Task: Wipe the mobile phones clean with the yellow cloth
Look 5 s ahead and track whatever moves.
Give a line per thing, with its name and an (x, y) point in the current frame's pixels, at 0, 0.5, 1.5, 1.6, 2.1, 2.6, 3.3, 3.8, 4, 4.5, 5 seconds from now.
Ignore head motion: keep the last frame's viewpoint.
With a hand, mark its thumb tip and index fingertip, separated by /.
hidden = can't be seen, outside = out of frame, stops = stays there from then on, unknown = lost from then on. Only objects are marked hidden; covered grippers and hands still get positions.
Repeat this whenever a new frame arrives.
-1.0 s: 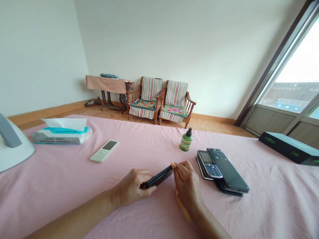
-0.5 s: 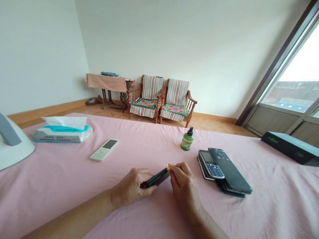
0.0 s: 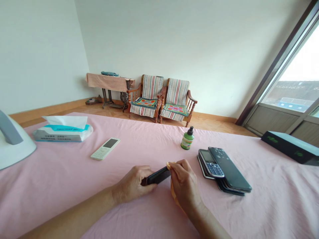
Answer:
small black mobile phone: (158, 177) (155, 178) (158, 177) (158, 176) (158, 175) (159, 173) (158, 169) (159, 172) stops
yellow cloth: (173, 191) (158, 174) (174, 195) (176, 195) (177, 193) (177, 194) (177, 190) (173, 191) (173, 191) stops
left hand: (154, 185)/(149, 188) (156, 185)/(152, 187) (156, 184)/(150, 188) (155, 183)/(150, 188) (153, 181)/(151, 185) (154, 177)/(162, 165) (154, 176)/(160, 166) (156, 176)/(159, 174) (156, 176)/(160, 173) (157, 175)/(162, 172) (153, 175)/(163, 163)
right hand: (172, 169)/(166, 167) (165, 179)/(155, 176) (174, 170)/(167, 169) (176, 169)/(170, 167) (177, 168)/(171, 166) (178, 172)/(171, 175) (177, 167)/(171, 166) (172, 169)/(167, 172) (172, 170)/(167, 175) (172, 172)/(167, 175) (172, 175)/(166, 176)

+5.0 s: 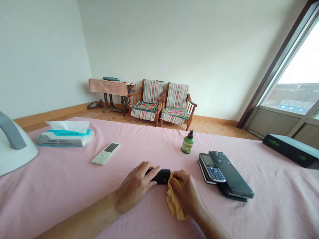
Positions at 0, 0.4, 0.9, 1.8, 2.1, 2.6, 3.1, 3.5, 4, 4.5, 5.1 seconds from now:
small black mobile phone: (159, 177) (159, 175) (156, 175) (158, 179) (157, 179) (155, 179) (156, 177) (160, 174) (160, 172) (163, 170) (158, 175)
yellow cloth: (173, 199) (173, 198) (172, 199) (174, 196) (173, 196) (171, 195) (169, 192) (149, 182) (152, 180) (158, 185) (166, 190)
left hand: (154, 180)/(164, 167) (152, 182)/(164, 167) (154, 182)/(160, 166) (153, 184)/(164, 178) (154, 182)/(160, 183) (155, 182)/(160, 183) (149, 192)/(152, 183) (152, 187)/(151, 189) (153, 186)/(154, 187) (153, 184)/(154, 185) (152, 184)/(156, 183)
right hand: (173, 180)/(167, 181) (172, 178)/(167, 181) (174, 183)/(169, 189) (175, 173)/(171, 175) (172, 174)/(167, 176) (170, 171)/(164, 174) (170, 171)/(164, 173) (155, 189)/(145, 186) (159, 182)/(151, 180) unknown

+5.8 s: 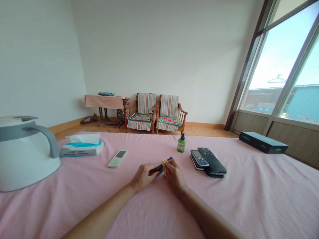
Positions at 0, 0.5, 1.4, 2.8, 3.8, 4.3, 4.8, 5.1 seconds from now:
small black mobile phone: (159, 168) (161, 168) (162, 166) (158, 165) (166, 175) (166, 176) stops
yellow cloth: (165, 167) (175, 169) (156, 170) (164, 161) (181, 172) (166, 179) (168, 172) (167, 170)
left hand: (159, 173)/(160, 174) (158, 173)/(159, 173) (159, 173)/(159, 176) (161, 166)/(163, 162) (169, 194)/(168, 177) (164, 197)/(167, 162) (165, 197)/(167, 165) (166, 196)/(167, 166)
right hand: (165, 165)/(161, 166) (177, 157)/(175, 162) (162, 170)/(156, 169) (168, 169)/(164, 157) (179, 161)/(177, 165) (169, 178)/(166, 185) (171, 172)/(167, 176) (170, 169)/(166, 173)

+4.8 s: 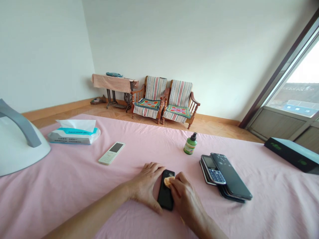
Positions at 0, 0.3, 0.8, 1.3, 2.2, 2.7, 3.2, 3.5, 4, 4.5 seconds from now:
yellow cloth: (169, 181) (169, 179) (169, 175) (170, 179) (168, 174) (167, 179) (164, 176) (165, 178) (163, 175) (161, 200)
right hand: (173, 183)/(168, 187) (173, 178)/(167, 182) (174, 176)/(168, 180) (174, 177)/(168, 181) (172, 175)/(166, 178) (171, 178)/(166, 182) (168, 176)/(163, 180) (169, 176)/(163, 180) (168, 176)/(162, 180) (167, 199)/(160, 204)

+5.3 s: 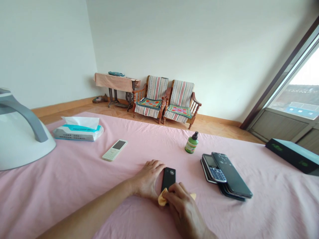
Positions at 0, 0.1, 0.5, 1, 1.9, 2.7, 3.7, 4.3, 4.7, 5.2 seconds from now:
yellow cloth: (163, 197) (167, 182) (170, 186) (171, 170) (165, 174) (170, 175) (171, 175) (170, 174) (166, 173) (163, 184)
right hand: (170, 195)/(162, 200) (173, 183)/(165, 185) (176, 186)/(167, 188) (176, 169)/(170, 172) (170, 173)/(164, 177) (175, 176)/(169, 177) (176, 175)/(170, 177) (176, 175)/(169, 178) (172, 174)/(165, 178) (170, 184)/(161, 187)

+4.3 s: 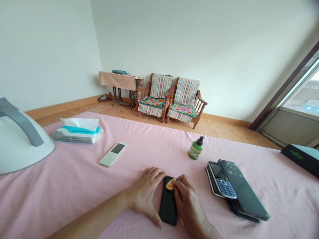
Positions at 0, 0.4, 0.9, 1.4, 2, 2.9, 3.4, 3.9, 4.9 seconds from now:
yellow cloth: (171, 185) (167, 183) (163, 198) (163, 185) (162, 218) (174, 189) (175, 183) (174, 194) (176, 187)
left hand: (164, 236)/(171, 178) (163, 236)/(170, 180) (163, 234)/(170, 178) (162, 232)/(168, 183) (163, 225)/(170, 181) (170, 238)/(172, 183) stops
right hand: (177, 187)/(170, 190) (173, 186)/(165, 189) (171, 199)/(161, 202) (167, 182)/(161, 188) (171, 217)/(162, 221) (179, 190)/(172, 192) (179, 182)/(173, 185) (179, 195)/(171, 199) (180, 186)/(173, 189)

